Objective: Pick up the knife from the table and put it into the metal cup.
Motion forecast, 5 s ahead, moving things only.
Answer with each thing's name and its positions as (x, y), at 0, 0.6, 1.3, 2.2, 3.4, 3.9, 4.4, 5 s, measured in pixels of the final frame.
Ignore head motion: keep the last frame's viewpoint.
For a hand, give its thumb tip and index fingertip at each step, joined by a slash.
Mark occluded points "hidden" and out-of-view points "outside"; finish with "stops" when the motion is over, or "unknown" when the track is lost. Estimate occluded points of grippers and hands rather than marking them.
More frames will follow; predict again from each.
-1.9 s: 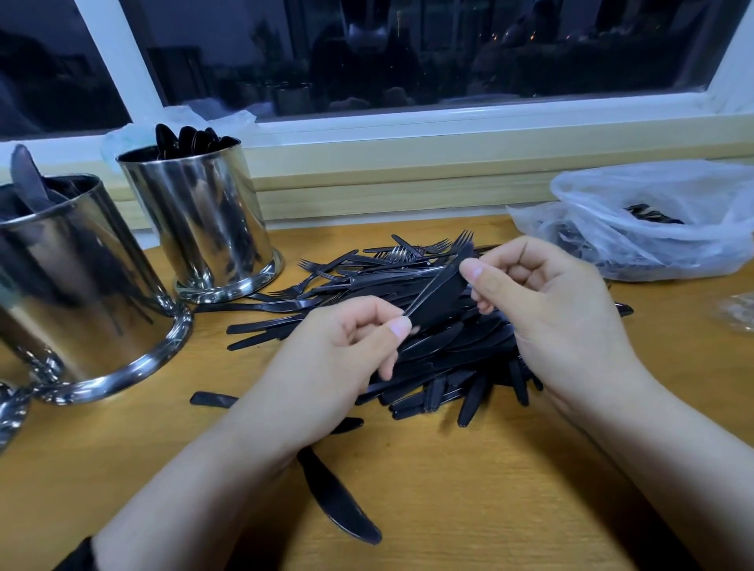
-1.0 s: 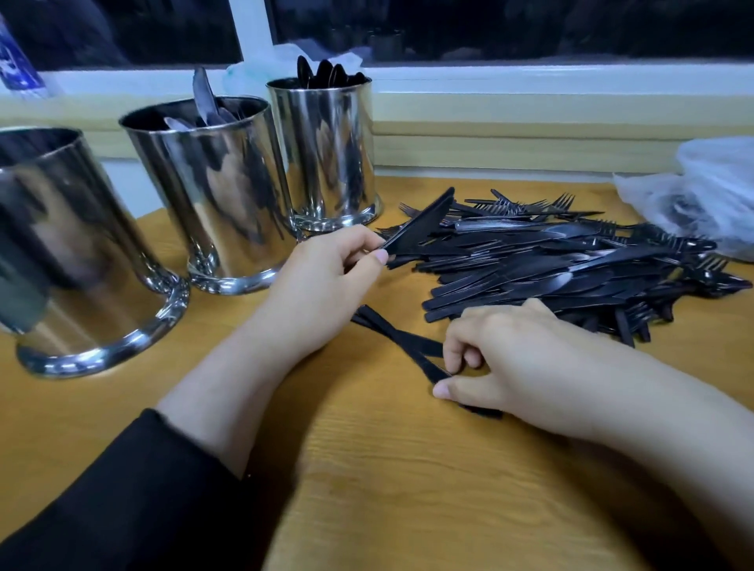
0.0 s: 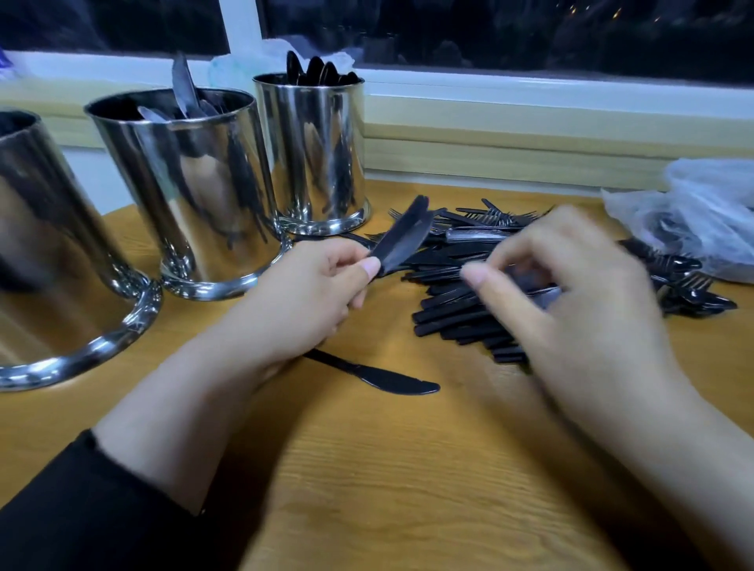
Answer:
bunch of black plastic knives: (391, 245) (399, 245) (435, 258) (472, 231) (472, 238) (469, 218) (442, 187) (489, 239)
black plastic knife: (368, 373) (371, 372) (431, 282) hidden hidden hidden hidden hidden
left hand: (374, 261)/(360, 300) (382, 265)/(372, 297) (415, 278)/(397, 313) (474, 255)/(473, 269) (472, 276)/(463, 291) (468, 248)/(449, 277) (431, 215)/(423, 250) (502, 278)/(482, 294)
right hand: (468, 271)/(485, 279) (383, 373)/(401, 365) (452, 283)/(461, 269) (547, 300)/(543, 289) (544, 285)/(529, 262) (545, 275)/(529, 278) (581, 239)/(568, 242) (627, 219)/(614, 221)

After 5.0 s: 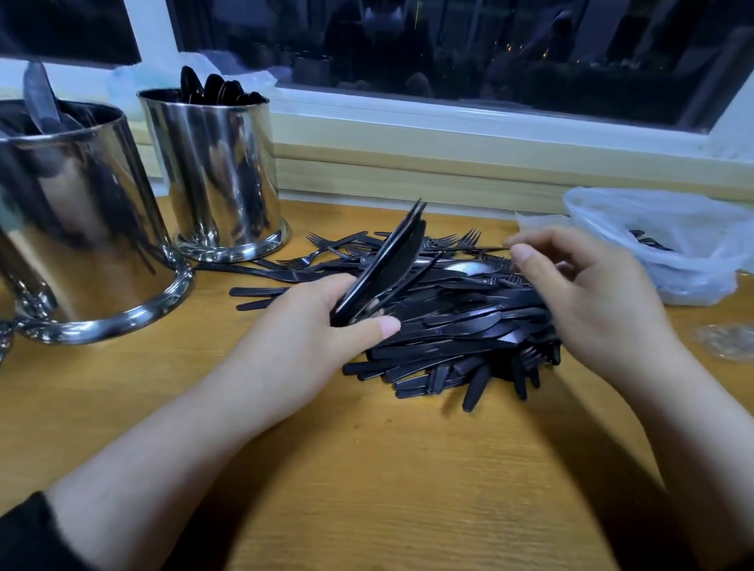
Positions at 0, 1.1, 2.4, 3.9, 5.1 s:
bunch of black plastic knives: (379, 271) (407, 264) (386, 231) (444, 272) (396, 259)
left hand: (394, 311)/(374, 329) (405, 292)/(386, 329) (379, 264)/(372, 302) (437, 302)/(448, 348) (398, 290)/(384, 318)
right hand: (513, 248)/(501, 250) (517, 300)/(506, 293) (504, 267)/(498, 273) (484, 252)/(498, 283) (492, 329)/(482, 316)

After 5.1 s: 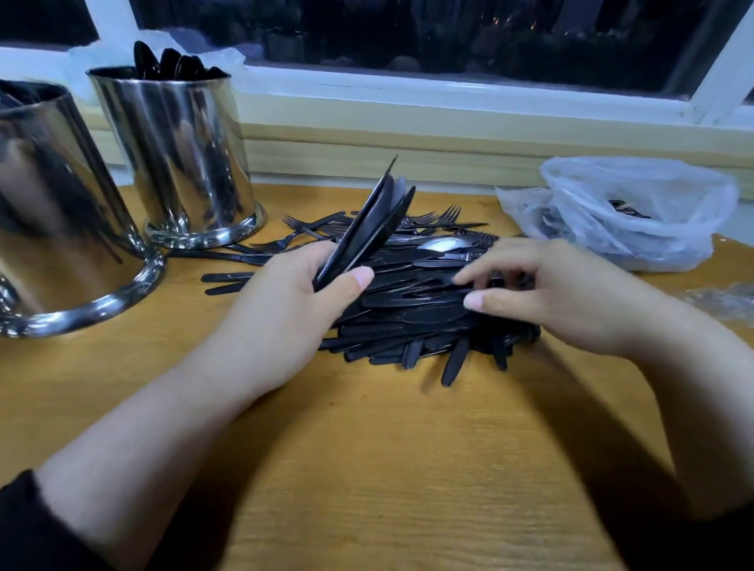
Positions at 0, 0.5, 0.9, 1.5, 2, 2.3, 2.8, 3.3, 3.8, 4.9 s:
bunch of black plastic knives: (363, 233) (359, 234) (339, 202) (386, 246) (382, 247) (383, 245) (363, 219) (384, 239) (364, 235) (359, 223)
left hand: (367, 266)/(352, 294) (364, 260)/(335, 295) (339, 234)/(330, 272) (379, 279)/(375, 313) (372, 279)/(348, 320) (370, 275)/(348, 313) (352, 255)/(341, 290) (370, 266)/(355, 312) (358, 268)/(339, 304) (353, 258)/(341, 294)
right hand: (464, 301)/(455, 289) (452, 307)/(455, 304) (465, 260)/(458, 264) (445, 264)/(442, 241) (470, 315)/(452, 305) (465, 319)/(457, 312) (483, 247)/(476, 252) (434, 245)/(437, 216) (465, 325)/(464, 307) (470, 285)/(469, 296)

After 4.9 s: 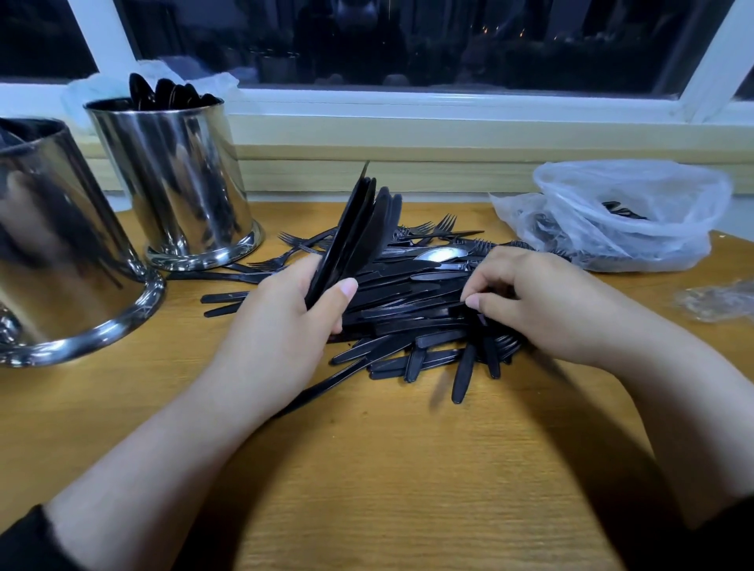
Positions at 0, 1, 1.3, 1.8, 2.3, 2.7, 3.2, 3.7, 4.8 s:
bunch of black plastic knives: (351, 241) (388, 252) (392, 267) (399, 270) (184, 201) outside outside outside outside
left hand: (348, 274)/(337, 311) (377, 290)/(366, 333) (407, 329)/(380, 343) (399, 341)/(381, 346) (177, 270)/(145, 293) outside outside (223, 288)/(234, 310) (425, 321)/(430, 315)
right hand: (467, 295)/(467, 307) (439, 248)/(424, 237) (401, 266)/(401, 243) (379, 222)/(407, 278) (84, 119)/(168, 180) outside outside (386, 204)/(395, 240) (484, 323)/(481, 306)

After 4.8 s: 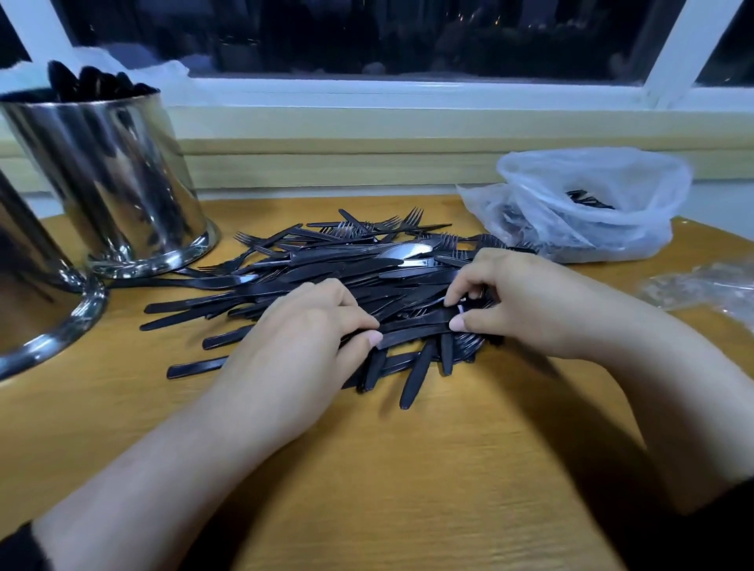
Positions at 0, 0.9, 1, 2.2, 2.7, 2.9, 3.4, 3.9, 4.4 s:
small bunch of black plastic knives: (406, 331) (353, 255) (352, 254) (264, 244) (252, 232) (260, 238) (260, 232) (288, 244) (293, 257)
left hand: (380, 323)/(388, 316) (324, 274)/(336, 290) (326, 275)/(336, 290) (249, 276)/(254, 304) (235, 258)/(262, 290) (237, 262)/(268, 280) (239, 262)/(268, 281) (253, 279)/(275, 300) (274, 287)/(283, 319)
right hand: (445, 322)/(442, 304) (442, 306)/(435, 291) (443, 314)/(430, 296) (391, 240)/(385, 242) (354, 307)/(341, 290) (352, 307)/(339, 285) (368, 273)/(362, 279) (368, 266)/(361, 271) (407, 260)/(408, 274)

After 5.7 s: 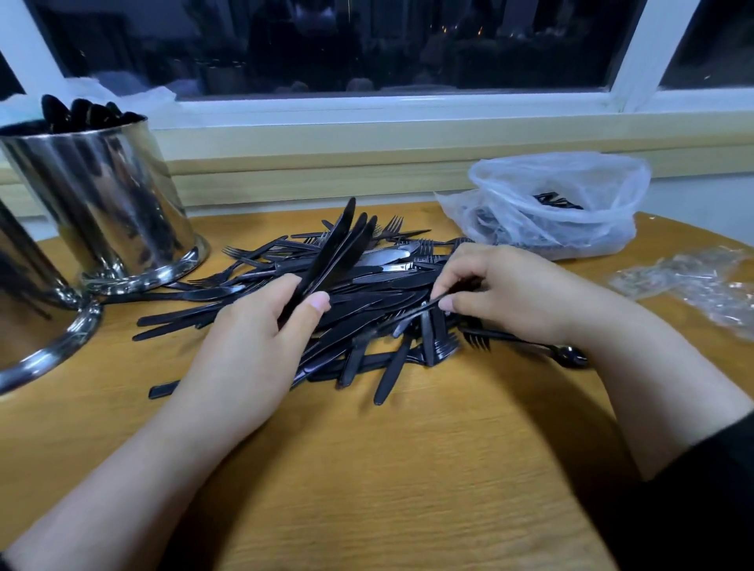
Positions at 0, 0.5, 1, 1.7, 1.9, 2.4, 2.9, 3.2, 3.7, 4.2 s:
small bunch of black plastic knives: (330, 261) (346, 257) (342, 272) (325, 262) (321, 260) (286, 251) (268, 258) (266, 256) (247, 229) (278, 259)
black plastic fork: (398, 359) (398, 359) (398, 359) (388, 333) (389, 301) (390, 290) (383, 409) stops
left hand: (322, 290)/(313, 324) (330, 293)/(334, 326) (333, 303)/(312, 348) (316, 293)/(300, 329) (310, 288)/(299, 325) (277, 278)/(274, 311) (257, 288)/(261, 320) (258, 286)/(241, 329) (240, 265)/(230, 311) (272, 284)/(268, 319)
right hand: (437, 302)/(432, 303) (388, 300)/(376, 289) (443, 284)/(447, 294) (386, 342)/(382, 332) (383, 311)/(394, 309) (392, 294)/(383, 300) (361, 293)/(343, 282) (354, 309)/(341, 295) (367, 273)/(355, 279) (397, 229)/(386, 219)

